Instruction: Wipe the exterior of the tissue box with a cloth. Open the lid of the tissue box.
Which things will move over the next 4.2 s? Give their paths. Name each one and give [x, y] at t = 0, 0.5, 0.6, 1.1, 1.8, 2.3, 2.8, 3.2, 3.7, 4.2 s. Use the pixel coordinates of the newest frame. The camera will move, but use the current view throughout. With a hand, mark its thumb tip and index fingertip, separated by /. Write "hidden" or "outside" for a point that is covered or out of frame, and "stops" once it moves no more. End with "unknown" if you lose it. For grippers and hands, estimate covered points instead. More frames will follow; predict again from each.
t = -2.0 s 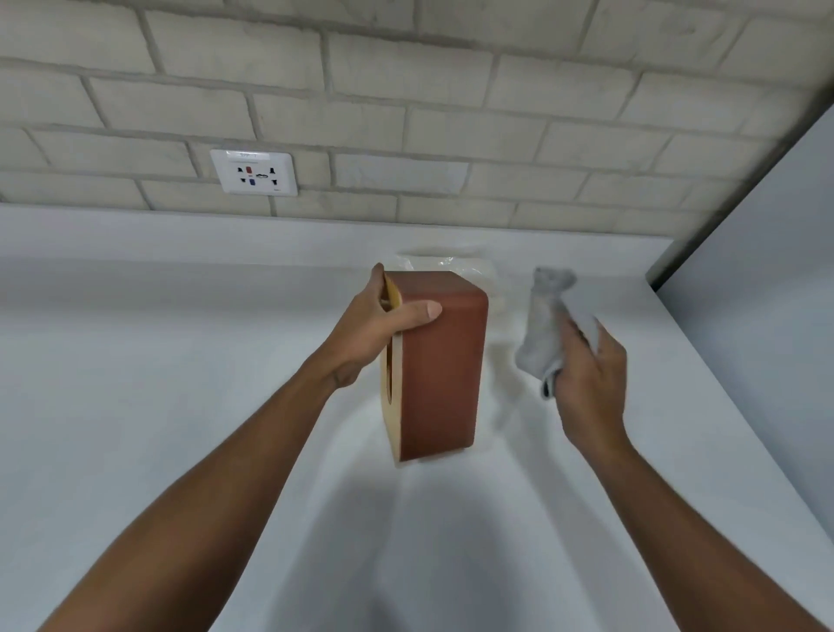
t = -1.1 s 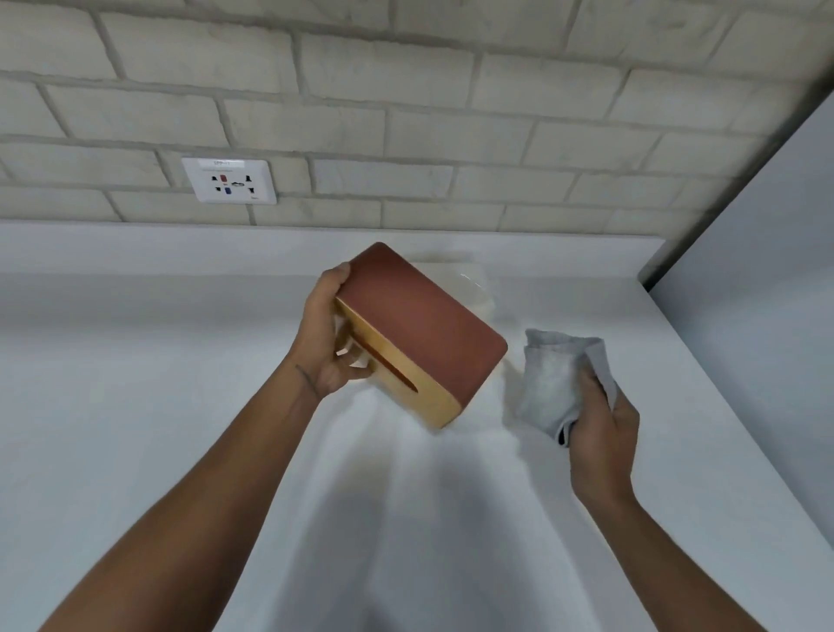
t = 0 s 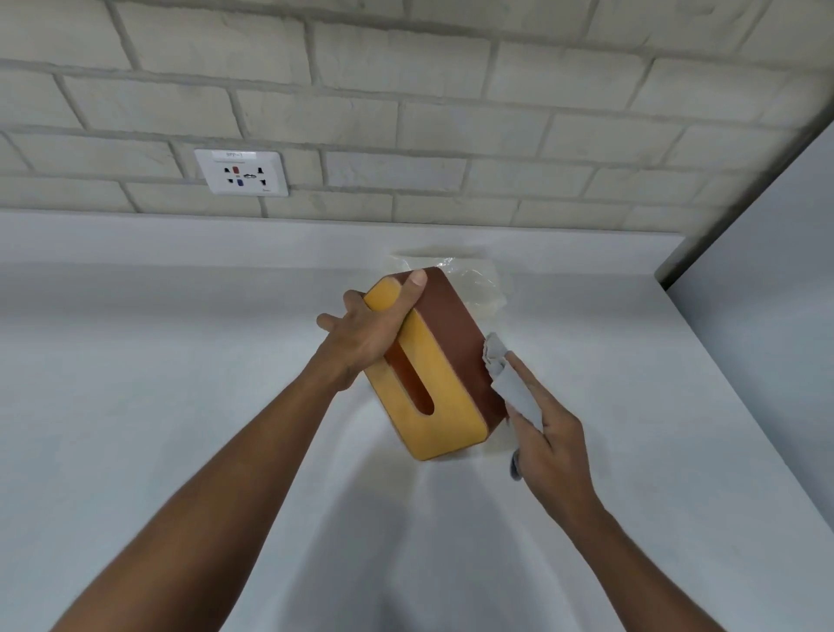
reddish-brown tissue box: [450, 352] [443, 419] [447, 425] [451, 435] [451, 435] [451, 435] [451, 435] [451, 435] [448, 434] [448, 446]
yellow slotted lid: [417, 375] [446, 396] [449, 403] [450, 416] [450, 416] [450, 416] [450, 416] [450, 416] [452, 414] [453, 426]
gray cloth: [512, 387] [516, 362] [513, 355] [504, 332] [427, 316] [257, 370] [242, 420] stops
left hand: [417, 272]/[364, 293] [400, 354]/[366, 372] [403, 378]/[360, 394] [434, 449]/[408, 337] [417, 311]/[424, 276] [174, 328]/[224, 336] [179, 343]/[224, 345] [413, 416]/[413, 338] [440, 476]/[440, 354] [436, 486]/[437, 355]
right hand: [506, 396]/[508, 355] [515, 366]/[510, 340] [518, 359]/[511, 333] [524, 330]/[516, 313] [431, 310]/[411, 277] [265, 356]/[264, 345] [239, 524]/[238, 492] [414, 397]/[419, 364] [478, 400]/[485, 353] [479, 410]/[481, 369]

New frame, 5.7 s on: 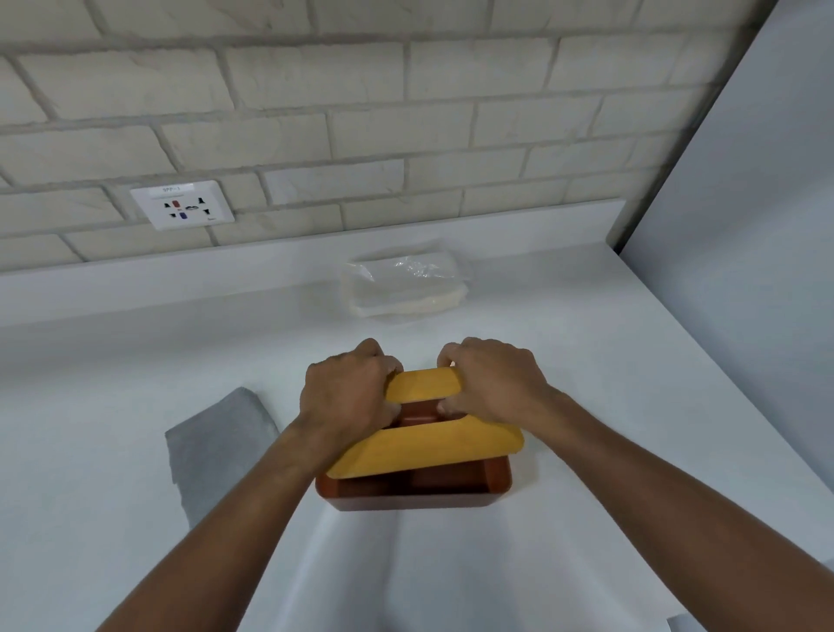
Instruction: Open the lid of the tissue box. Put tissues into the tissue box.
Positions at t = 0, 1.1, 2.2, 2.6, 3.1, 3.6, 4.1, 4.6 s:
reddish-brown tissue box: [414, 463] [414, 463] [433, 449] [438, 457] stops
yellow slotted lid: [422, 421] [413, 356] [407, 362] stops
left hand: [406, 395]/[403, 360] [371, 333]/[378, 329] [398, 402]/[400, 397] [396, 364]/[396, 364] [396, 386]/[383, 335] [385, 294]/[360, 274] [367, 297]/[358, 286] [411, 294]/[401, 280]
right hand: [437, 403]/[439, 361] [432, 343]/[442, 339] [463, 389]/[460, 378] [448, 369]/[447, 360] [468, 295]/[470, 295] [476, 287]/[467, 295] [441, 280]/[449, 285] [428, 271]/[437, 289]

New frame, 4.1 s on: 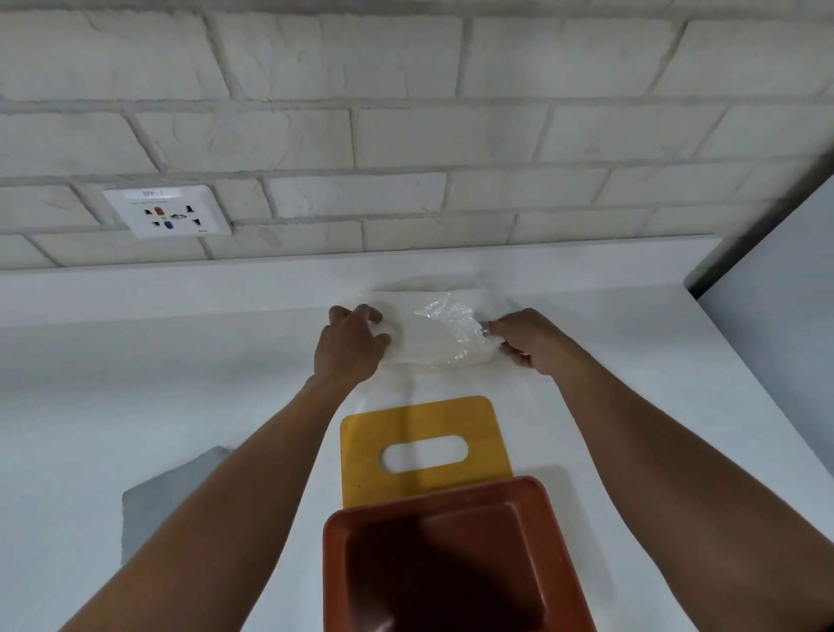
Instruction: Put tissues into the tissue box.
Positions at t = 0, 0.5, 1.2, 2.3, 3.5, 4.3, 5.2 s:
stack of white tissues: [430, 328] [430, 331] [428, 330] [489, 313] [434, 279] [438, 496] [451, 577]
clear plastic wrapper: [433, 326] [428, 331] [422, 331] [406, 333] [439, 354] stops
left hand: [383, 335]/[375, 318] [438, 344]/[427, 318] [448, 366]/[433, 334] [402, 371]/[401, 326] [307, 280]/[381, 293] [366, 442]/[347, 407] [367, 510]/[381, 483]
right hand: [477, 325]/[486, 331] [462, 313]/[471, 334] [453, 322]/[473, 341] [526, 309]/[528, 303] [495, 282]/[498, 283] [505, 461]/[492, 426] [524, 520]/[516, 469]

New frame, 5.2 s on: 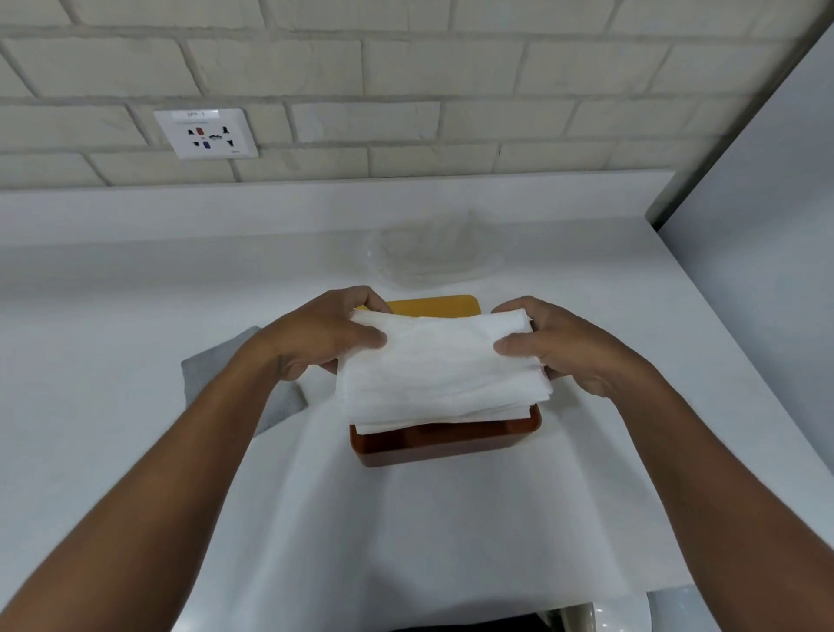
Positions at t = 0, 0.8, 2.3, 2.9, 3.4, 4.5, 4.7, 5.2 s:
stack of white tissues: [443, 369] [441, 390] [437, 392] [434, 393] [437, 391] [440, 368] stops
left hand: [382, 340]/[391, 324] [381, 344]/[394, 345] [418, 409]/[422, 381] [424, 383]/[414, 381] [415, 363]/[416, 372] [398, 307]/[397, 298] [389, 330]/[407, 323] [400, 334]/[395, 326]
right hand: [496, 345]/[492, 316] [480, 362]/[479, 328] [457, 414]/[450, 365] [443, 399]/[438, 377] [460, 372]/[459, 373] [455, 328]/[442, 324] [453, 322]/[446, 328] [454, 344]/[444, 321]

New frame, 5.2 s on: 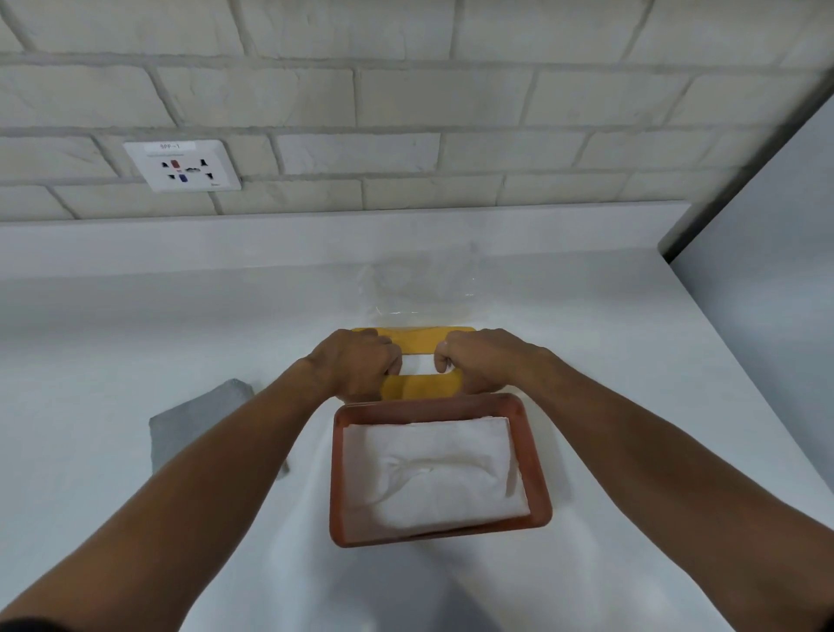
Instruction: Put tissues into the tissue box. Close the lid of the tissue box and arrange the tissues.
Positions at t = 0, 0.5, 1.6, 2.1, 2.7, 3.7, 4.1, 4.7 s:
yellow slotted lid: [420, 364] [432, 345] [443, 467] [441, 470] [440, 437] [438, 429] [444, 425] [447, 426]
left hand: [394, 387]/[389, 376] [410, 358]/[408, 352] [416, 449]/[427, 393] [412, 459]/[416, 402] [415, 424]/[415, 373] [426, 414]/[407, 369] [410, 400]/[400, 365] [420, 398]/[409, 363]
right hand: [454, 398]/[442, 370] [462, 343]/[455, 347] [466, 427]/[475, 411] [461, 468]/[479, 411] [470, 420]/[481, 380] [470, 405]/[475, 374] [470, 427]/[481, 375] [476, 413]/[483, 368]

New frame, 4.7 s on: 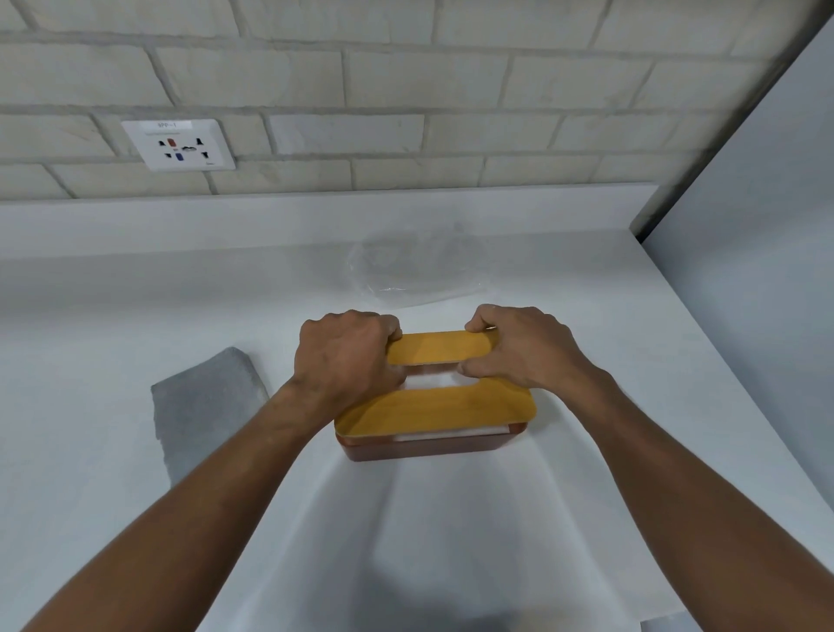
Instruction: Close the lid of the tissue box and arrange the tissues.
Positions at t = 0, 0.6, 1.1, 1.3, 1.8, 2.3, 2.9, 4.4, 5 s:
reddish-brown tissue box: [431, 408] [426, 399] [427, 383] stops
yellow slotted lid: [434, 382] [426, 379] [426, 362] [425, 362] [425, 364] [427, 367] stops
stack of white tissues: [434, 379] [434, 379] [434, 379] [434, 379] [434, 379] [434, 379] [418, 373] [422, 358] [425, 357]
left hand: [409, 356]/[398, 326] [400, 366]/[395, 324] [400, 399]/[387, 294] [381, 438]/[383, 306] [388, 418]/[392, 316] [396, 422]/[397, 312] [436, 435]/[421, 311] [433, 358]/[414, 339] [416, 334]/[417, 331]
right hand: [460, 367]/[467, 329] [447, 367]/[468, 327] [473, 416]/[471, 299] [478, 415]/[473, 300] [478, 415]/[470, 304] [471, 392]/[470, 305] [430, 378]/[438, 374] [437, 348]/[429, 329] [444, 338]/[429, 328]

